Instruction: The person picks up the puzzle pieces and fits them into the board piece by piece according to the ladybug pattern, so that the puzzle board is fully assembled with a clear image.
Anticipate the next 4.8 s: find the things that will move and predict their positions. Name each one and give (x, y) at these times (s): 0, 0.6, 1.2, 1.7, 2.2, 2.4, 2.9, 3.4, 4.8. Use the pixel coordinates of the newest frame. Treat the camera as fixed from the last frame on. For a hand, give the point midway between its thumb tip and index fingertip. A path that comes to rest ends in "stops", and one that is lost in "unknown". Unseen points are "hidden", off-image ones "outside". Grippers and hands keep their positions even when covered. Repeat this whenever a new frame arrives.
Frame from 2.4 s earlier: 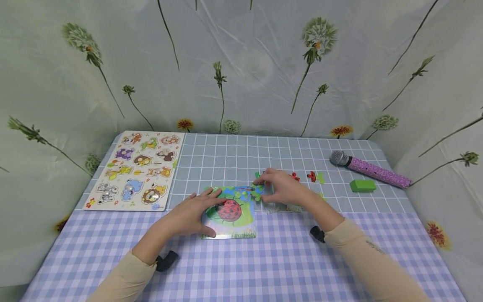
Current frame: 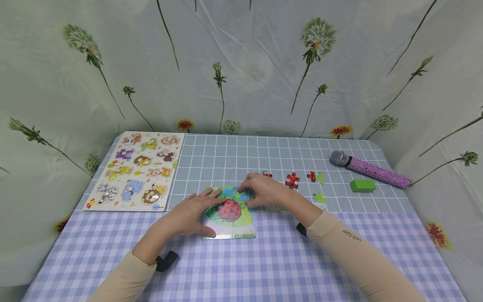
right hand: (240, 199) (240, 200) (240, 200) (240, 201) (249, 192) (259, 182) (264, 180) stops

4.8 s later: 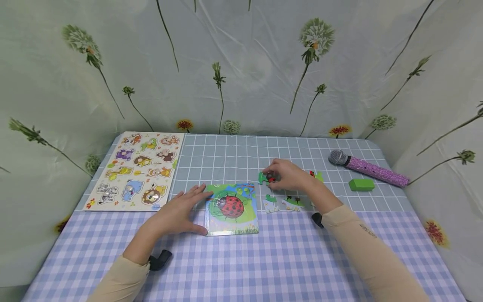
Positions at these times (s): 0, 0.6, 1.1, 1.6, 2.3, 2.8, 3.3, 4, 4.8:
green ladybug-head puzzle piece: (266, 178) (255, 187) (249, 195) (238, 201) (230, 202) (225, 203) (221, 205) stops
right hand: (263, 180) (253, 190) (246, 197) (236, 203) (226, 205) (219, 207) (217, 210) (214, 212) (213, 212)

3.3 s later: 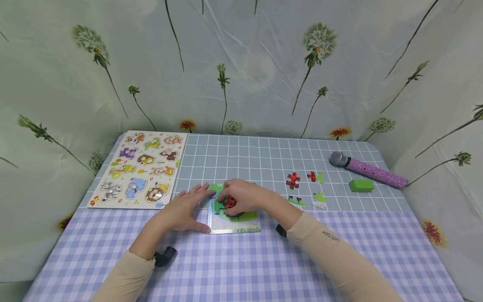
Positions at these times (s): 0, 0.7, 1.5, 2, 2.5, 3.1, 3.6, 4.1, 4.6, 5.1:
right hand: (220, 209) (217, 211) (216, 211) (216, 211) (217, 211) (217, 210) (217, 212) (217, 211) (236, 200) (266, 189)

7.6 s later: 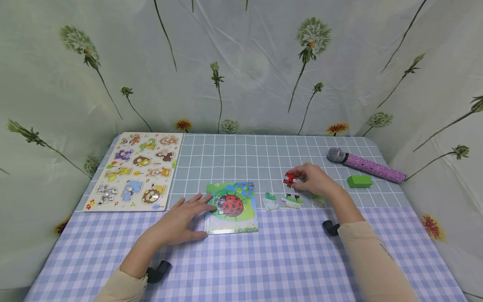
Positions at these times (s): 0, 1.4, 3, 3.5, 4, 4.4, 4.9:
red black-spotted puzzle piece: (290, 180) (286, 178) (253, 195) (241, 203) (234, 205) stops
right hand: (289, 181) (285, 180) (251, 198) (241, 205) (232, 207) (228, 209) (228, 210)

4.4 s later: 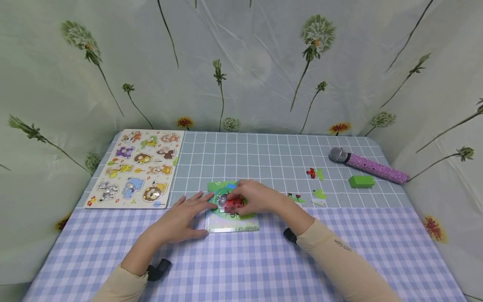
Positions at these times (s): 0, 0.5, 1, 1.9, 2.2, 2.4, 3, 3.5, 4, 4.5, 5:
right hand: (229, 208) (229, 209) (228, 209) (228, 210) (228, 210) (228, 210) (259, 195) (294, 180) (311, 173) (312, 177) (311, 177)

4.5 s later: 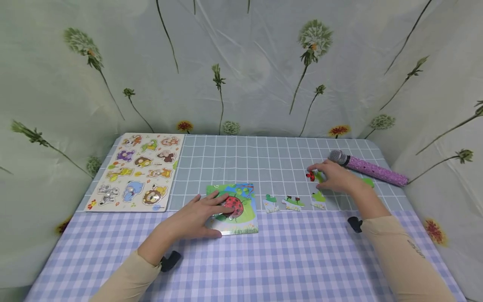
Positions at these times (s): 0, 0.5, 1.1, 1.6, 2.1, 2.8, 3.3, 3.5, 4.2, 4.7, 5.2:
red and light green puzzle piece: (315, 176) (315, 176) (316, 178) (316, 178) (316, 178) (317, 179) (317, 180) (315, 181) (292, 188) (277, 195) (263, 203)
right hand: (311, 180) (311, 180) (311, 181) (313, 179) (313, 180) (315, 181) (316, 183) (314, 184) (293, 190) (278, 198) (264, 207)

